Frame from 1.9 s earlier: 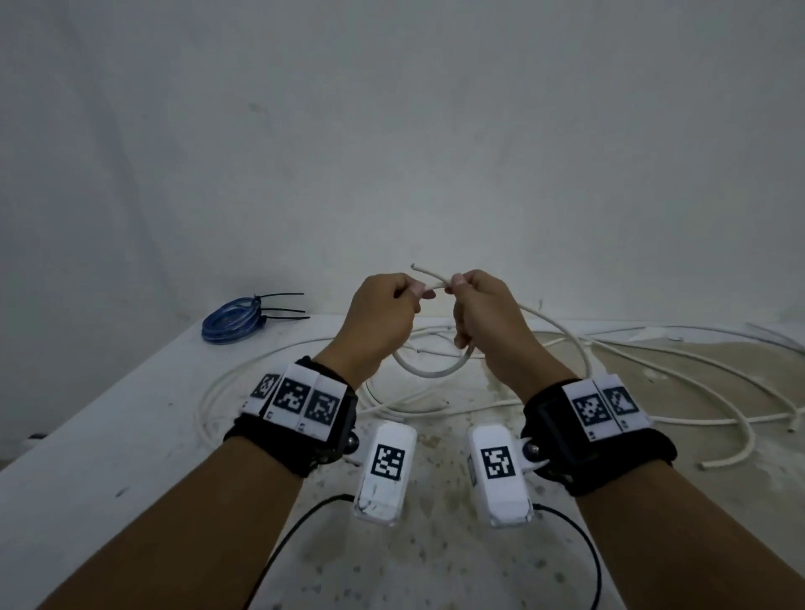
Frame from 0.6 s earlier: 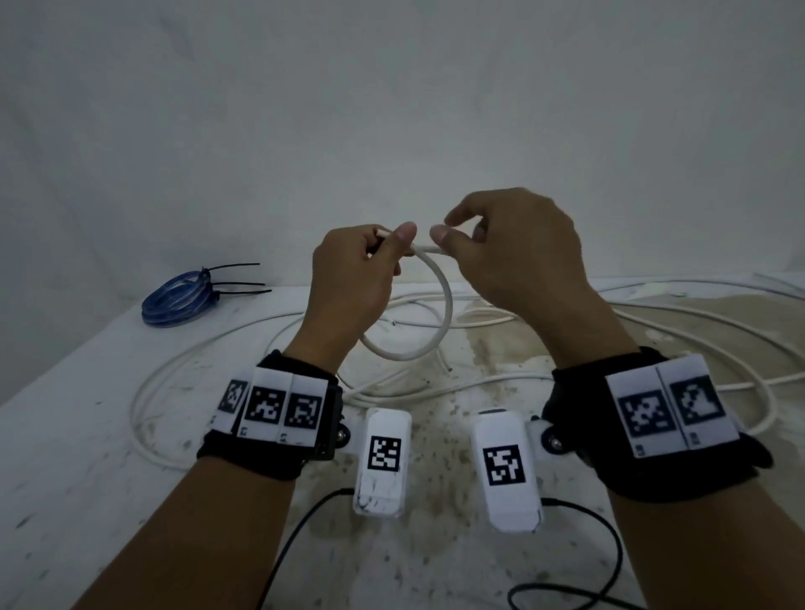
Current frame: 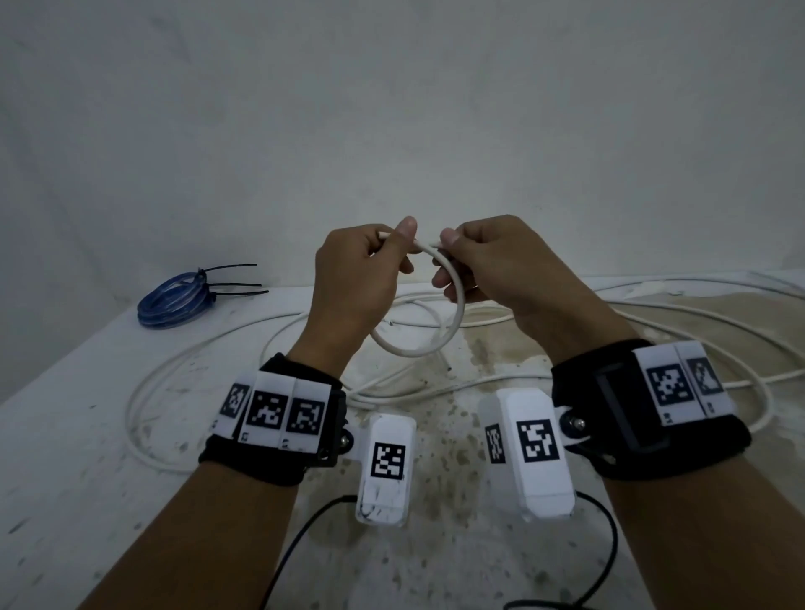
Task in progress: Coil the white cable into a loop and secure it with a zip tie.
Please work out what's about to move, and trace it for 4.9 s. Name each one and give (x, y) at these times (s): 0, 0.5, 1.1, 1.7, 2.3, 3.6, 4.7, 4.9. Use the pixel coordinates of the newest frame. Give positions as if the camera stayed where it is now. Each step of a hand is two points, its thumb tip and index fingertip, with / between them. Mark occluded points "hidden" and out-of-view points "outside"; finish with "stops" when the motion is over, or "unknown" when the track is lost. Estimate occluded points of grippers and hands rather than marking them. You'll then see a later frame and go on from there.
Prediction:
white cable: (430, 351) (429, 357) (420, 318) (459, 241) (442, 302) (388, 335) (398, 329) (389, 332)
left hand: (410, 213)/(422, 248) (424, 221)/(414, 271) (371, 248)/(374, 307) (447, 314)/(465, 299) (392, 228)/(423, 227) (405, 180)/(407, 229) (381, 139)/(400, 181) (391, 149)/(406, 199)
right hand: (446, 228)/(431, 260) (423, 246)/(426, 280) (466, 219)/(461, 245) (621, 146)/(582, 187) (512, 203)/(504, 239) (417, 216)/(424, 253) (433, 196)/(407, 221) (425, 174)/(432, 229)

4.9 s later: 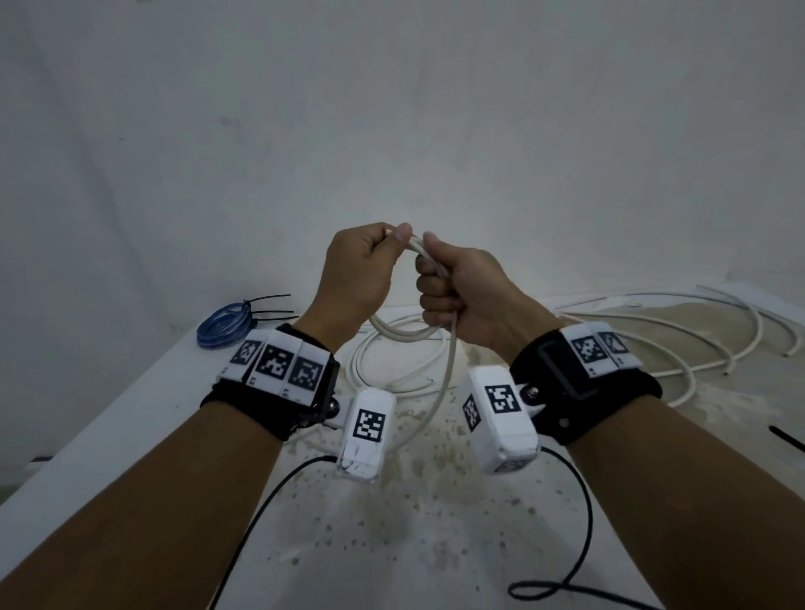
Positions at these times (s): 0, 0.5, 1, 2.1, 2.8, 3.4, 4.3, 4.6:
white cable: (406, 335) (413, 327) (427, 250) (403, 330) (401, 342) (404, 352) (416, 381) (421, 387)
left hand: (403, 223)/(414, 252) (380, 239)/(403, 255) (436, 286)/(451, 345) (382, 248)/(412, 242) (402, 235)/(415, 254) (399, 245)/(417, 259) (409, 287)/(414, 305) (432, 290)/(423, 313)
right hand: (425, 235)/(430, 270) (445, 237)/(437, 269) (517, 203)/(494, 229) (439, 246)/(437, 278) (438, 235)/(409, 283) (427, 260)/(415, 286) (431, 289)/(424, 316) (432, 297)/(423, 322)

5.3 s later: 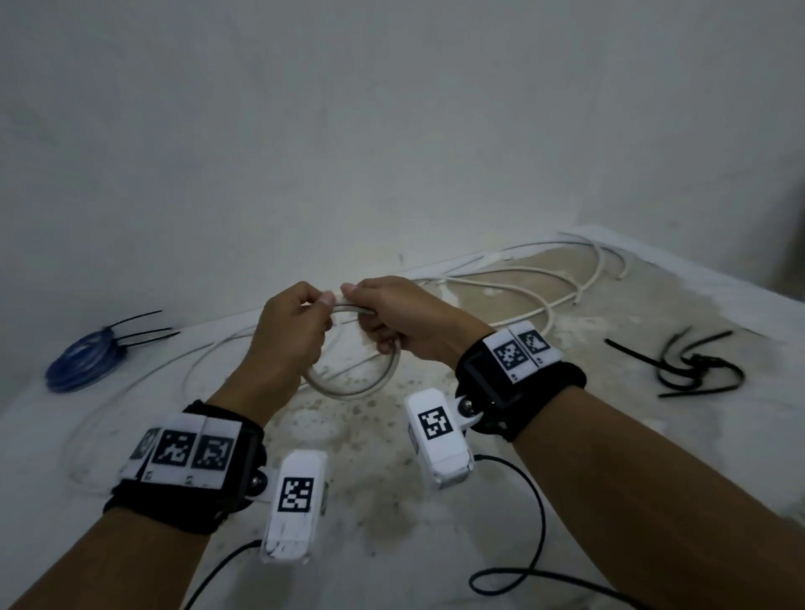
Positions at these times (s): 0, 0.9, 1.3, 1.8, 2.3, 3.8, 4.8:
white cable: (352, 392) (519, 387) (503, 390) (500, 394) (499, 395) (313, 386) (329, 360)
black zip tie: hidden hidden hidden hidden (620, 341) (279, 355) (291, 307)
left hand: (327, 292)/(332, 310) (460, 303)/(463, 322) (441, 304)/(443, 324) (439, 309)/(440, 330) (437, 310)/(441, 330) (254, 317)/(259, 318) (281, 287)/(293, 301)
right hand: (342, 288)/(359, 305) (650, 361)/(676, 356) (606, 336)/(627, 341) (642, 348)/(655, 352) (629, 334)/(642, 346) (253, 318)/(270, 313) (279, 279)/(288, 300)

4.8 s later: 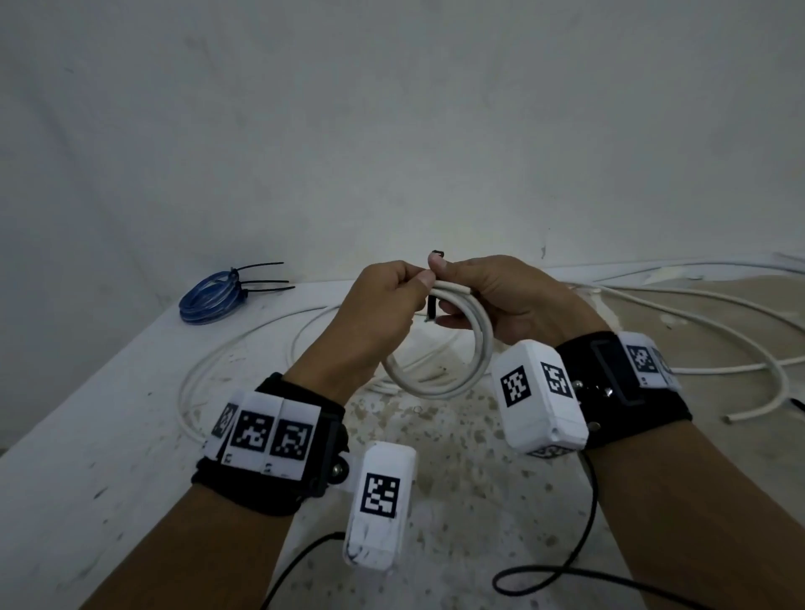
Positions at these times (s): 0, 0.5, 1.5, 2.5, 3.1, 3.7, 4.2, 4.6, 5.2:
white cable: (468, 374) (444, 352) (439, 353) (445, 358) (463, 361) (477, 366) (506, 367) (513, 363) (511, 356)
black zip tie: (433, 297) (418, 278) (419, 265) (445, 275) (457, 271) (464, 254) (488, 256) (488, 258) (478, 231)
left hand: (426, 269)/(438, 290) (416, 255)/(416, 276) (409, 251)/(417, 264) (434, 257)/(439, 270) (450, 247)/(455, 265) (456, 258)/(460, 277) (473, 267)/(486, 284) (471, 272)/(485, 290) (461, 264)/(483, 270)
right hand: (430, 259)/(428, 286) (443, 282)/(426, 260) (434, 239)/(424, 235) (440, 259)/(435, 238) (455, 242)/(456, 254) (460, 231)/(461, 249) (484, 223)/(489, 254) (484, 231)/(487, 256) (464, 227)/(470, 252)

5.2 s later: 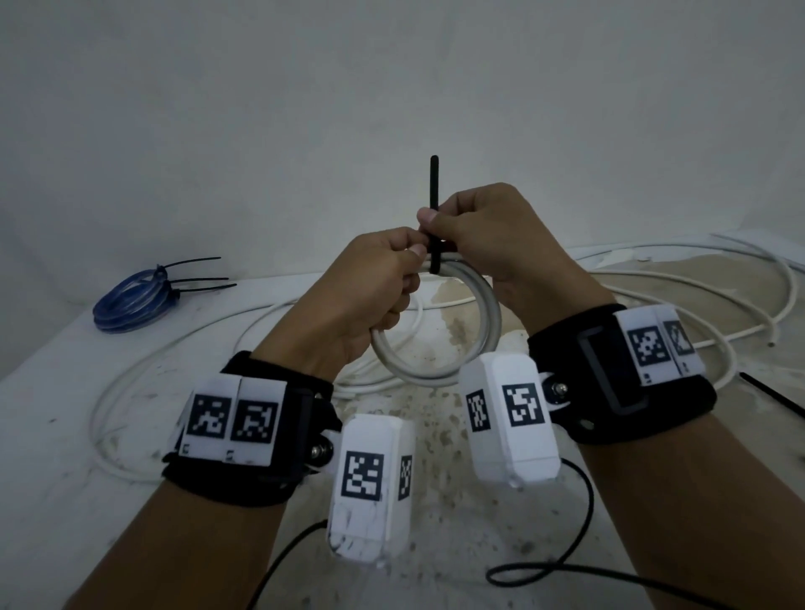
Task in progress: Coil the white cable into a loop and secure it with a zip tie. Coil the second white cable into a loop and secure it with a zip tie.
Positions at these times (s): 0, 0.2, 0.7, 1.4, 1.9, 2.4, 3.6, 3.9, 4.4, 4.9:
white cable: (475, 350) (472, 357) (458, 360) (462, 364) (465, 362) (350, 389) (205, 261) (222, 287) (215, 294) (221, 295)
black zip tie: (434, 214) (439, 224) (428, 230) (435, 219) (442, 239) (328, 215) (250, 221) (298, 255) (291, 263) (283, 274)
left hand: (418, 250)/(442, 256) (419, 256)/(447, 259) (409, 247)/(437, 258) (420, 248)/(448, 262) (432, 263)/(448, 288) (327, 253)/(330, 280) (130, 258)/(145, 274) (131, 290)/(140, 296) (118, 296)/(127, 306) (240, 264)/(252, 278)
right hand: (419, 210)/(427, 237) (424, 221)/(432, 245) (418, 210)/(419, 244) (417, 214)/(428, 245) (424, 233)/(433, 255) (318, 233)/(328, 254) (244, 232)/(240, 239) (249, 295)/(258, 290) (246, 285)/(262, 281) (385, 256)/(399, 271)

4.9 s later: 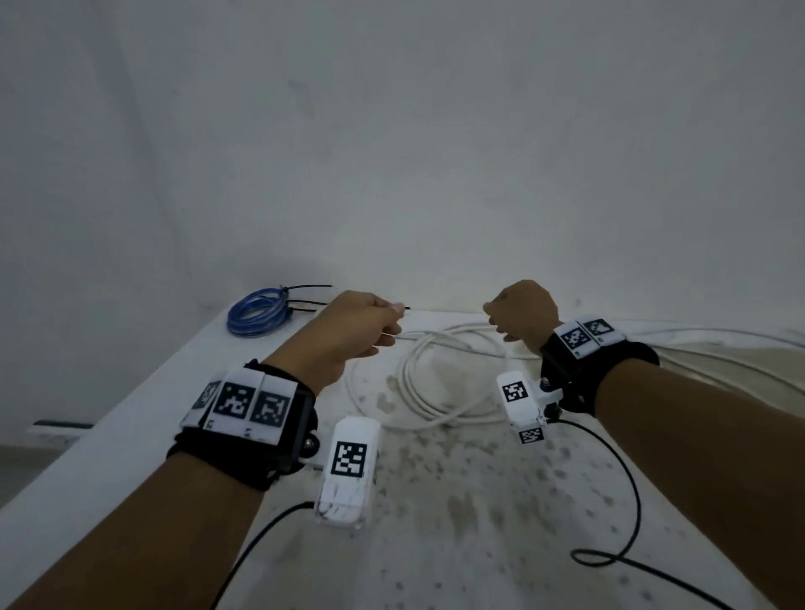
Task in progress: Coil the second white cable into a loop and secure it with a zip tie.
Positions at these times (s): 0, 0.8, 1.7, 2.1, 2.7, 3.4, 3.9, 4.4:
white cable: hidden (639, 423) (771, 205) outside outside (646, 480) (651, 579) (651, 579)
white cable: hidden hidden hidden hidden (590, 360) (555, 354) (622, 224) (576, 345)
left hand: (401, 305)/(404, 316) (566, 421)/(547, 412) (560, 169)/(585, 165) (600, 94)/(633, 85) (517, 428)/(517, 448) (484, 455)/(482, 452) (515, 286)/(535, 334) (434, 281)/(449, 278)
right hand: (489, 308)/(496, 322) (572, 419)/(572, 411) (681, 365)/(678, 398) (733, 355)/(728, 399) (655, 420)/(656, 429) (605, 340)/(621, 348) (734, 173)/(732, 239) (702, 401)/(729, 410)

